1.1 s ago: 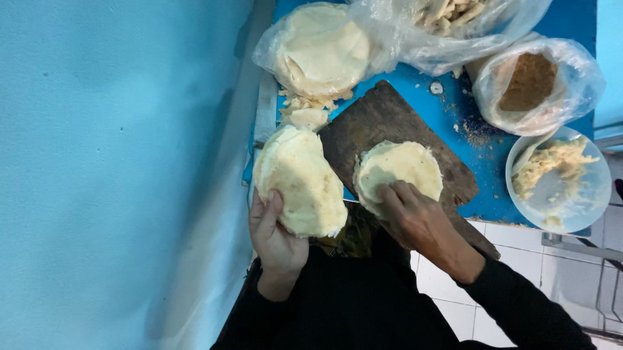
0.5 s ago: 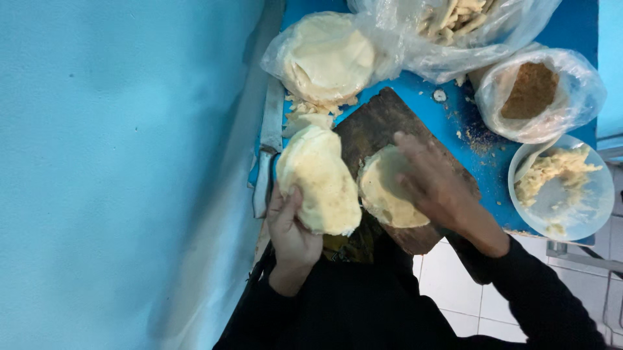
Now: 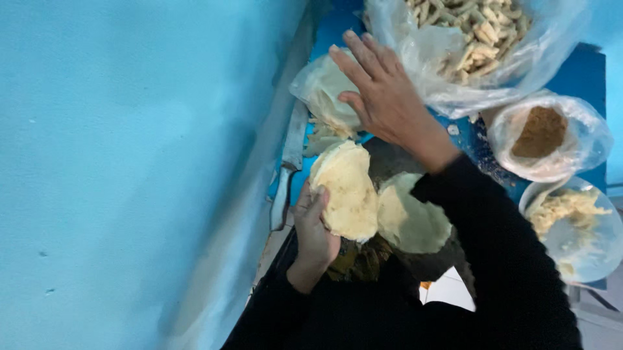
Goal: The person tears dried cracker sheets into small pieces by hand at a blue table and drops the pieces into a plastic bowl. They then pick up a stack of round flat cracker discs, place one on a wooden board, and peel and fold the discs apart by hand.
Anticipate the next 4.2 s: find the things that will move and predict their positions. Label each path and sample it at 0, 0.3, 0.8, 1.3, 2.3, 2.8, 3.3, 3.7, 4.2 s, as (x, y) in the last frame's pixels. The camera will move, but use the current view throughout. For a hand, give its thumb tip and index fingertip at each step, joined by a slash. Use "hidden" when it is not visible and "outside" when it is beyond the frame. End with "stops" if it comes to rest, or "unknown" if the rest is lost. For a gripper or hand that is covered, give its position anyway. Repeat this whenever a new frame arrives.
stack of round pale cracker discs: (346, 191) (351, 180) (359, 169) (359, 169) (359, 169) (359, 169) (359, 169) (359, 167) (366, 158)
clear plastic bag of round cracker discs: (333, 89) (341, 83) (340, 84) (344, 74) (337, 24) (352, 64) stops
left hand: (325, 188)/(324, 167) (330, 176)/(323, 153) (331, 103)/(303, 82) (347, 43)/(322, 36) (357, 31)/(342, 7) (369, 61)/(333, 4) (369, 96)/(361, 42) (352, 163)/(342, 118) (346, 142)/(332, 104)
right hand: (349, 98)/(346, 55) (345, 117)/(337, 63) (366, 101)/(338, 69) (357, 78)/(342, 50) (366, 40)/(371, 7) (432, 106)/(427, 80) (396, 151)/(394, 131) (363, 153)/(374, 127) (375, 146)/(372, 129)

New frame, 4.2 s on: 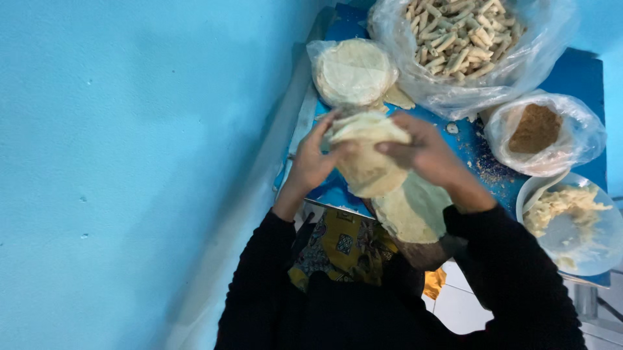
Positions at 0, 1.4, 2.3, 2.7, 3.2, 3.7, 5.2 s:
stack of round pale cracker discs: (369, 154) (408, 157) (415, 164) (417, 169) (414, 173) (321, 142) (350, 153)
single thin cracker disc: hidden hidden (429, 186) (437, 192) (452, 181) (527, 155) (414, 206)
left hand: (352, 143)/(339, 108) (393, 168)/(418, 161) (408, 175)/(420, 168) (404, 180)/(418, 175) (393, 177)/(401, 167) (296, 163)/(300, 140) (321, 164)/(336, 148)
right hand: (380, 147)/(376, 131) (411, 181)/(410, 178) (436, 178)/(430, 176) (442, 172)/(444, 169) (456, 164)/(455, 158) (529, 146)/(525, 136) (397, 243)/(389, 205)

